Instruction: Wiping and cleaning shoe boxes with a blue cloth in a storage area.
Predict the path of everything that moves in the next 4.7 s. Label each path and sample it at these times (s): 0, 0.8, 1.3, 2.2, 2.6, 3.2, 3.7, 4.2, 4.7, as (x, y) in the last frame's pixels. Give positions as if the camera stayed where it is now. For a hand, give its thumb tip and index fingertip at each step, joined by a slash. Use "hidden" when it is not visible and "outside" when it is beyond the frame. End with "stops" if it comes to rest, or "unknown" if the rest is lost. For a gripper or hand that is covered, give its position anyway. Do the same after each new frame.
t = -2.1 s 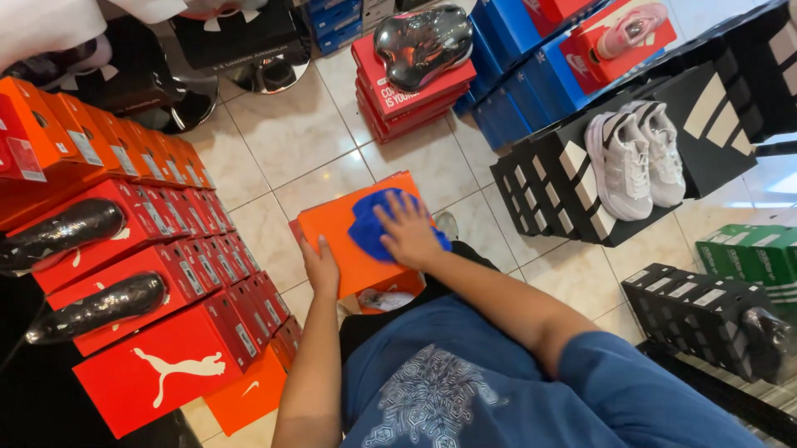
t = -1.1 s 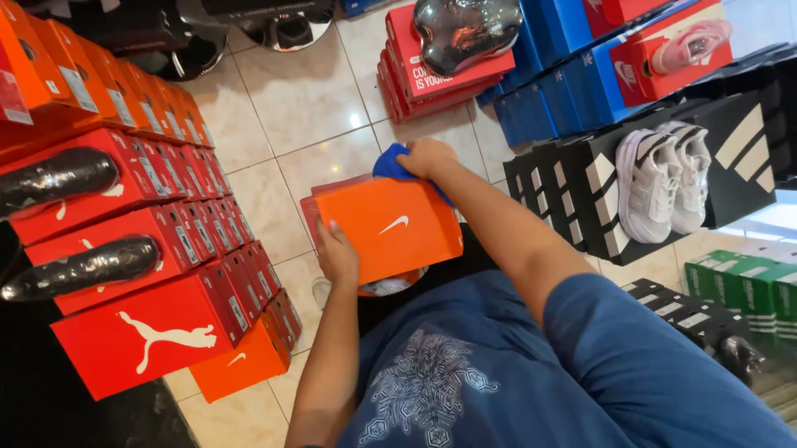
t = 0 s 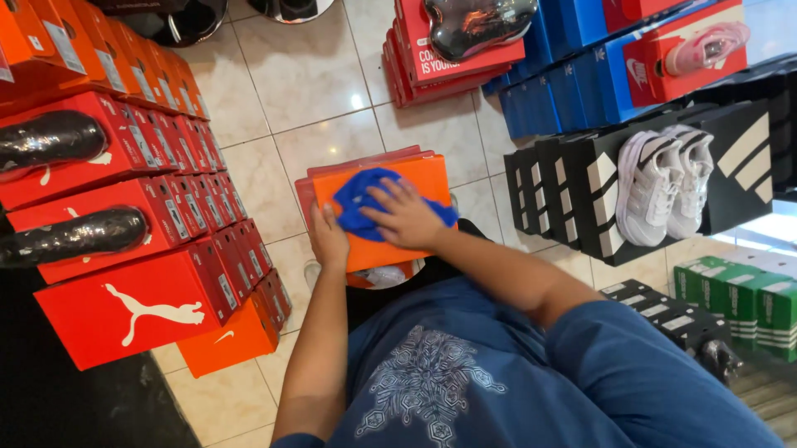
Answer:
blue cleaning cloth: (364, 203) (359, 187) (436, 160) (412, 243) (364, 318) (331, 240) (381, 180) (364, 182) (327, 190)
orange Nike shoe box: (386, 212) (395, 212) (384, 214) (386, 212) (388, 223) (387, 229) (387, 231) (392, 227) (389, 217)
left hand: (327, 207)/(319, 200) (328, 212)/(321, 202) (339, 211)/(318, 202) (342, 209)/(315, 206) (323, 237)/(299, 218) (334, 246)/(322, 237) (374, 175)/(361, 183) (383, 204)/(387, 187) (354, 217)/(344, 193)
right hand: (379, 227)/(360, 209) (359, 215)/(349, 189) (437, 166)/(448, 152) (459, 239)/(425, 216) (366, 302)/(359, 311) (410, 238)/(441, 195) (418, 237)/(435, 196) (410, 228)/(440, 189) (410, 218)/(441, 181)

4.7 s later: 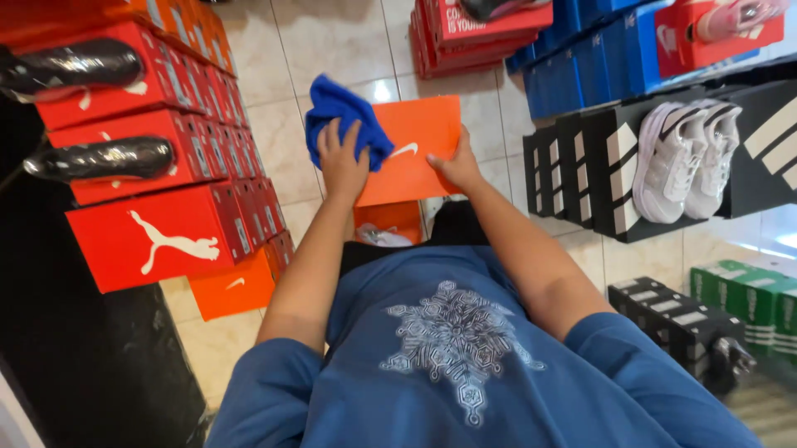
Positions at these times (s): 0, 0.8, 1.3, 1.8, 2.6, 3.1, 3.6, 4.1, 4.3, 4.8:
blue cleaning cloth: (344, 118) (346, 211) (454, 189) (391, 239) (425, 216) (588, 154) (444, 188) (441, 202) (442, 264) (413, 371)
orange Nike shoe box: (402, 152) (421, 204) (427, 199) (419, 192) (417, 185) (419, 187) (380, 169) (370, 181) (368, 238) (337, 324)
left hand: (367, 150)/(360, 123) (326, 216)/(318, 197) (381, 202)/(387, 193) (359, 229)/(351, 214) (363, 229)/(354, 217) (343, 233)/(369, 223) (332, 180)/(313, 185) (315, 194)/(306, 191) (309, 251)/(298, 239) (276, 331)/(273, 315)
right hand: (423, 154)/(456, 120) (529, 197)/(514, 182) (437, 206)/(444, 191) (416, 257)/(413, 252) (420, 239)/(429, 234) (630, 133)/(619, 126) (420, 174)/(439, 175) (426, 188)/(436, 180) (426, 254)/(441, 237) (415, 357)/(424, 337)

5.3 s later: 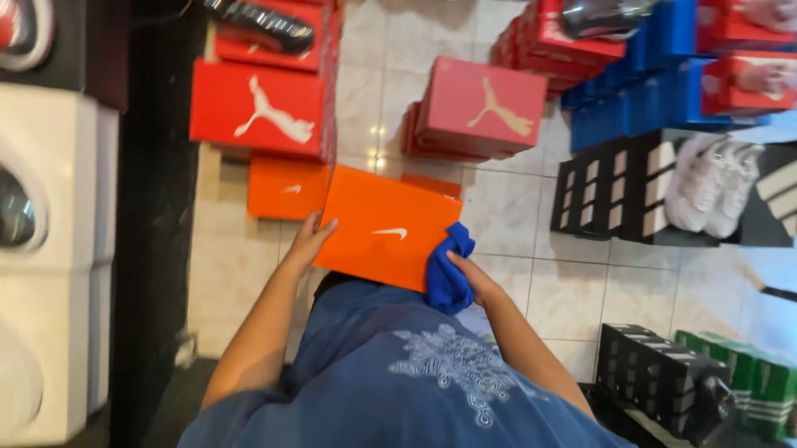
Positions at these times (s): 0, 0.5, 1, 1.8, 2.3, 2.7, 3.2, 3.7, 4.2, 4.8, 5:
blue cleaning cloth: (448, 271) (347, 283) (300, 209) (350, 233) (427, 245) (443, 225) (438, 227) (444, 266) (493, 195) (544, 99) (553, 111)
orange Nike shoe box: (387, 231) (233, 244) (237, 158) (297, 154) (339, 100) stops
orange Nike shoe box: (432, 187) (432, 187) (432, 187) (432, 187) (432, 187) (432, 194) (434, 195) (447, 199) (483, 103) (532, 18) (531, 15)
pink plastic-wrapped sneaker: (422, 201) (422, 201) (422, 201) (422, 201) (422, 201) (408, 217) (406, 217) (413, 235) (446, 157) (502, 94) (504, 86)
left hand: (345, 218)/(328, 212) (244, 239)/(235, 235) (219, 175)/(215, 179) (245, 190)/(238, 186) (393, 203)/(389, 202) (399, 187)/(385, 189) (399, 188)/(398, 190) (414, 184)/(409, 186) (434, 89)/(429, 95) (479, 39)/(467, 37) (492, 74)/(502, 35)
right hand: (449, 251)/(450, 253) (339, 263)/(352, 263) (291, 196)/(304, 203) (356, 221)/(357, 227) (437, 234)/(433, 242) (451, 222)/(447, 222) (445, 222)/(443, 221) (453, 256)/(450, 261) (498, 175)/(504, 183) (557, 73)/(551, 95) (569, 87)/(571, 102)

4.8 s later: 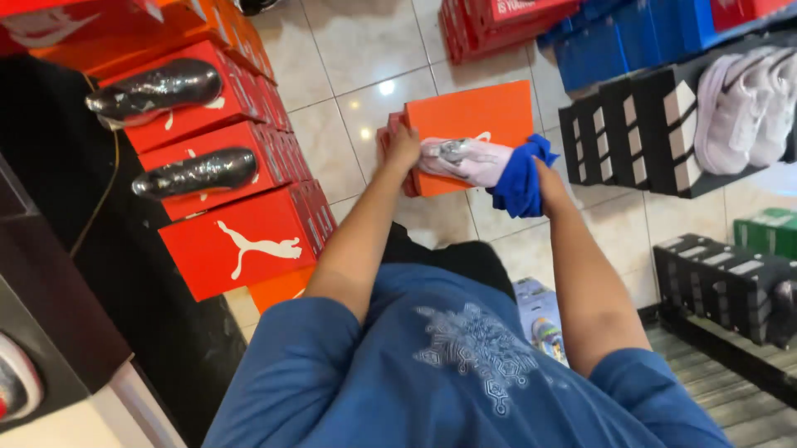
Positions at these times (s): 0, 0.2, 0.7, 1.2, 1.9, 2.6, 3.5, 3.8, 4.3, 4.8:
blue cleaning cloth: (522, 179) (538, 191) (548, 110) (540, 47) (594, 50) (472, 131) (459, 151) (452, 157) (579, 32) (557, 51)
orange Nike shoe box: (473, 131) (459, 160) stops
pink plastic-wrapped sneaker: (466, 161) (469, 169) (471, 146) (458, 104) (493, 48) (462, 8) (425, 3) (359, 35) (488, 102) (443, 120)
left hand: (416, 129)/(401, 126) (454, 194)/(444, 141) (485, 155)/(466, 133) (479, 144)/(430, 100) (449, 142)/(430, 60) (444, 126)/(427, 79) (433, 114)/(391, 74) (405, 117)/(365, 72) (493, 137)/(478, 91) (434, 180)/(439, 144)
right hand: (526, 154)/(526, 165) (547, 165)/(552, 166) (575, 91)/(578, 77) (509, 80)/(530, 39) (537, 94)/(531, 77) (466, 139)/(469, 112) (455, 163)/(456, 130) (456, 176)/(456, 152) (519, 74)/(519, 54) (518, 89)/(490, 90)

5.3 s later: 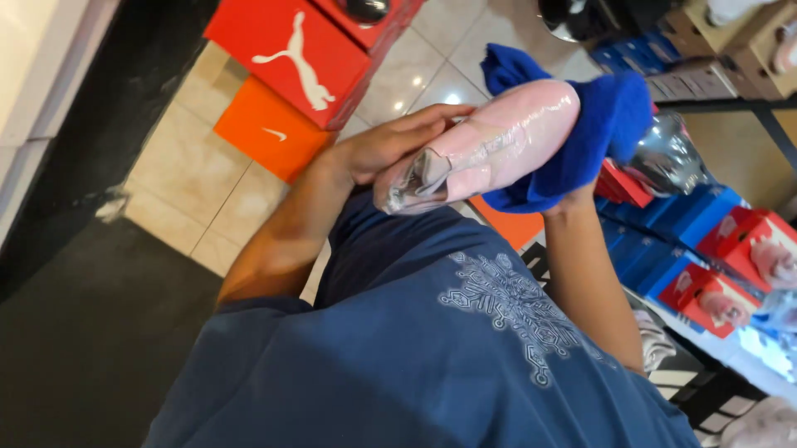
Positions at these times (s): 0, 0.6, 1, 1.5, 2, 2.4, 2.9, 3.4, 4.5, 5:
blue cleaning cloth: (585, 137) (423, 108) (401, 80) (341, 70) (329, 50) (502, 134) (576, 226) (547, 126) (561, 163) (590, 167)
orange Nike shoe box: (513, 221) (513, 221) (513, 221) (513, 221) (513, 221) (513, 221) (508, 202) (507, 186) (507, 175) (537, 170)
pink plastic-wrapped sneaker: (479, 147) (357, 154) (350, 93) (295, 15) (305, 27) (316, 26) stops
left hand: (440, 120)/(468, 108) (320, 86)/(345, 95) (264, 15)/(282, 25) outside outside (326, 69)/(326, 66) (501, 152)/(498, 128) (503, 132)/(501, 115) (513, 115)/(510, 107) (540, 119)/(539, 104)
right hand: (569, 140)/(555, 125) (402, 139)/(416, 100) (367, 96)/(395, 83) (333, 99)/(336, 76) (322, 76)/(329, 57) (468, 139)/(493, 136) (547, 227)/(577, 231) (524, 133)/(537, 112) (531, 174)/(555, 140) (565, 174)/(590, 152)

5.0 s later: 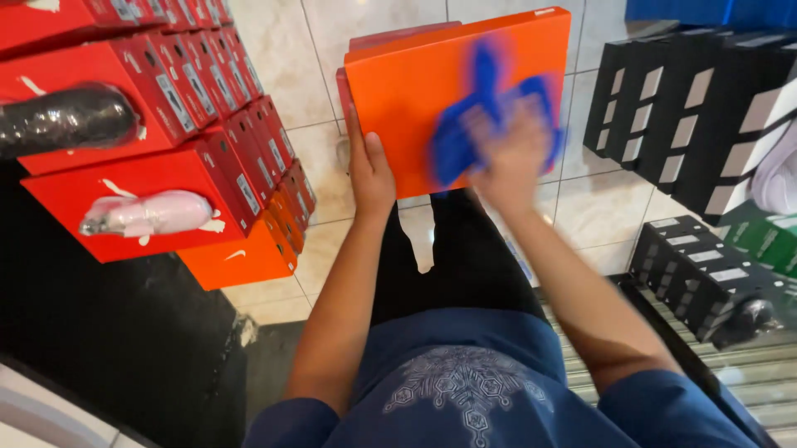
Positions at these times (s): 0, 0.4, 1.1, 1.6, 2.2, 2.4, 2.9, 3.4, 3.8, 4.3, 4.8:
blue cleaning cloth: (488, 122) (597, 107) (423, 258) (326, 183) (344, 137) (346, 169) (376, 241) (547, 360) (444, 371) (459, 377) (473, 368)
orange Nike shoe box: (451, 106) (473, 122) (486, 138) (462, 143) (452, 145) (461, 154) (494, 236) (489, 262) (490, 240) (489, 235) (487, 231)
left hand: (373, 136)/(355, 108) (392, 138)/(376, 111) (396, 162)/(367, 130) (339, 227)/(307, 201) (346, 141)/(342, 125) (349, 177)/(351, 159) (371, 287)/(359, 247) (432, 334)/(418, 298) (410, 302)/(420, 286) (409, 299)/(422, 292) (407, 296)/(422, 289)
right hand: (470, 156)/(466, 110) (593, 113)/(580, 109) (434, 240)/(426, 235) (511, 199)/(526, 182) (480, 167)/(528, 122) (521, 167)/(556, 128) (623, 271)/(600, 266) (532, 355)/(544, 325) (448, 395)/(428, 364) (475, 406)/(455, 379) (489, 403)/(467, 367)

